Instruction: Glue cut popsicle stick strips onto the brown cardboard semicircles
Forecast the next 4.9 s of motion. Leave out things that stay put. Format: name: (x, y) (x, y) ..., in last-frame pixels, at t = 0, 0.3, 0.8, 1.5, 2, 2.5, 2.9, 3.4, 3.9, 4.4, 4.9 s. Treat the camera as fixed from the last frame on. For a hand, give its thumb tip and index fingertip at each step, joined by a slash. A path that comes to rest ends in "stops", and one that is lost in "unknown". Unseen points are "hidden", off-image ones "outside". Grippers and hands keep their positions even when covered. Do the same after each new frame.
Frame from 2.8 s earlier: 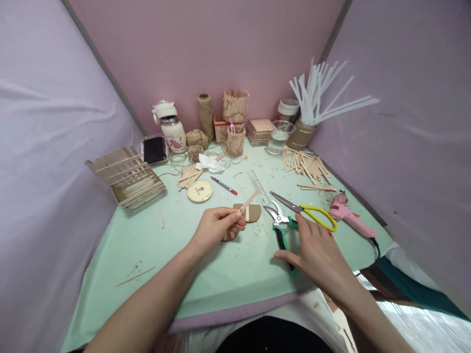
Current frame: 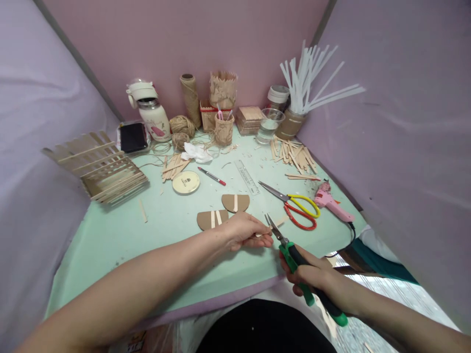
green and black pruning shears: (293, 257) (294, 251) (272, 239) (257, 233) (259, 236) (262, 239) (278, 235) (273, 235) stops
wooden popsicle stick strip: (261, 234) (260, 231) (248, 208) (242, 207) (244, 208) (249, 214) stops
left hand: (273, 230)/(274, 236) (270, 223)/(268, 230) (254, 207)/(252, 214) (248, 208)/(249, 215) (248, 210)/(251, 217) (252, 214)/(252, 222) (256, 212)/(254, 219) (258, 212)/(255, 217) (256, 215)/(254, 221) stops
right hand: (292, 272)/(288, 267) (290, 263)/(287, 259) (267, 254)/(260, 225) (256, 248)/(255, 230) (257, 253)/(255, 234) (260, 254)/(260, 239) (276, 248)/(270, 229) (276, 255)/(269, 236) (275, 255)/(270, 238) (276, 258)/(270, 241) (276, 257)/(274, 244)

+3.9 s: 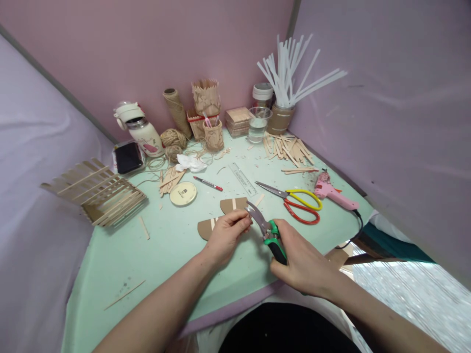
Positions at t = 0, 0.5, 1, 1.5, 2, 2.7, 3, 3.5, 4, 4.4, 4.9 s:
green and black pruning shears: (273, 237) (273, 239) (273, 240) (275, 241) (282, 242) (284, 244) (286, 246) (301, 243) (293, 247) (293, 248) (296, 236)
wooden popsicle stick strip: (248, 214) (247, 214) (248, 215) (250, 217) (252, 216) (254, 220) (255, 223) (262, 227) stops
left hand: (252, 218)/(252, 224) (252, 218)/(255, 223) (253, 219)/(255, 222) (255, 219)/(255, 223) (253, 222)/(257, 225) (254, 224)/(260, 228) (257, 226)/(261, 231) (264, 229)/(268, 228) (262, 231)/(269, 231) (262, 231)/(270, 232) (262, 227)/(267, 228)
right hand: (278, 256)/(270, 240) (280, 259)/(271, 242) (279, 258)/(275, 245) (278, 258)/(276, 246) (290, 262)/(282, 245) (288, 264)/(281, 247) (292, 266)/(285, 250) (307, 263)/(295, 245) (302, 267)/(291, 249) (303, 269)/(295, 255) (302, 256)/(291, 241)

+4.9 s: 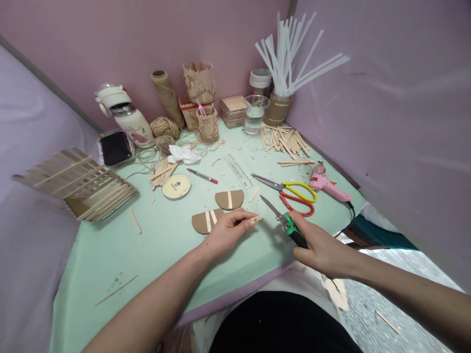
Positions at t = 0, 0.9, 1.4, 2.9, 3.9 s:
green and black pruning shears: (291, 228) (277, 234) (278, 235) (268, 232) (273, 228)
wooden popsicle stick strip: (256, 219) (248, 211) (248, 212) (244, 207) (245, 205)
left hand: (258, 220)/(262, 221) (251, 214)/(253, 217) (250, 215)/(254, 219) (249, 211)/(251, 212) (249, 209)/(248, 205)
right hand: (297, 248)/(286, 233) (284, 250)/(276, 235) (284, 250)/(278, 237) (274, 247)/(272, 237) (274, 242)/(269, 228)

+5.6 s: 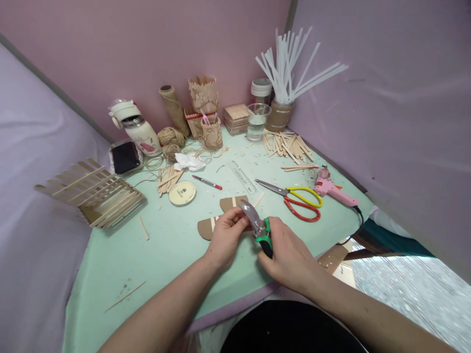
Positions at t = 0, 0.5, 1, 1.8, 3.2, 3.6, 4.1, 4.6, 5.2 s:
green and black pruning shears: (263, 235) (275, 231) (266, 236) (265, 236) (280, 224) (286, 221) stops
wooden popsicle stick strip: (244, 213) (248, 210) (246, 212) (245, 213) (243, 207) (239, 211) (223, 202) (216, 210) (227, 209)
wooden popsicle stick strip: hidden hidden hidden hidden hidden hidden (227, 204) (223, 216) (242, 206)
left hand: (253, 215)/(253, 212) (253, 213)/(252, 211) (252, 213)/(252, 211) (251, 213)/(252, 211) (240, 204)/(244, 205) (239, 207)/(238, 200) (224, 194)/(226, 198) (224, 208)/(221, 205) (228, 201)/(229, 203)
right hand: (264, 247)/(263, 236) (273, 245)/(270, 232) (267, 249)/(263, 236) (267, 250)/(266, 238) (276, 226)/(283, 205) (244, 214)/(236, 206) (231, 208)/(227, 207) (227, 219)/(225, 221) (250, 209)/(247, 211)

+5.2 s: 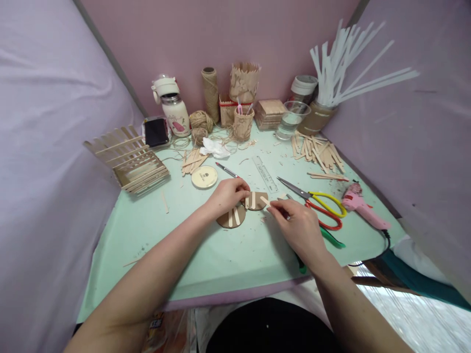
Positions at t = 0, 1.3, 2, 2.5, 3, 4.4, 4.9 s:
left hand: (249, 193)/(250, 195) (256, 207)/(257, 186) (252, 204)/(255, 187) (251, 206)/(256, 188) (250, 204)/(251, 185) (252, 205)/(256, 187) (252, 205)/(256, 187)
right hand: (272, 205)/(268, 207) (266, 206)/(259, 186) (263, 207)/(259, 184) stops

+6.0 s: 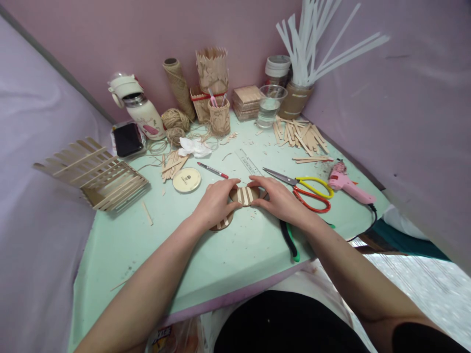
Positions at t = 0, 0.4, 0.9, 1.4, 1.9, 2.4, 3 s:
left hand: (241, 203)/(240, 182) (241, 203)/(240, 182) (240, 203)/(241, 182) (235, 203)/(239, 179) (226, 194)/(227, 173) (214, 228)/(217, 204) (218, 226)/(217, 209)
right hand: (252, 201)/(246, 177) (252, 201)/(246, 178) (253, 201)/(246, 177) (260, 197)/(250, 176) (262, 199)/(252, 179) (238, 227)/(226, 209) (244, 225)/(234, 205)

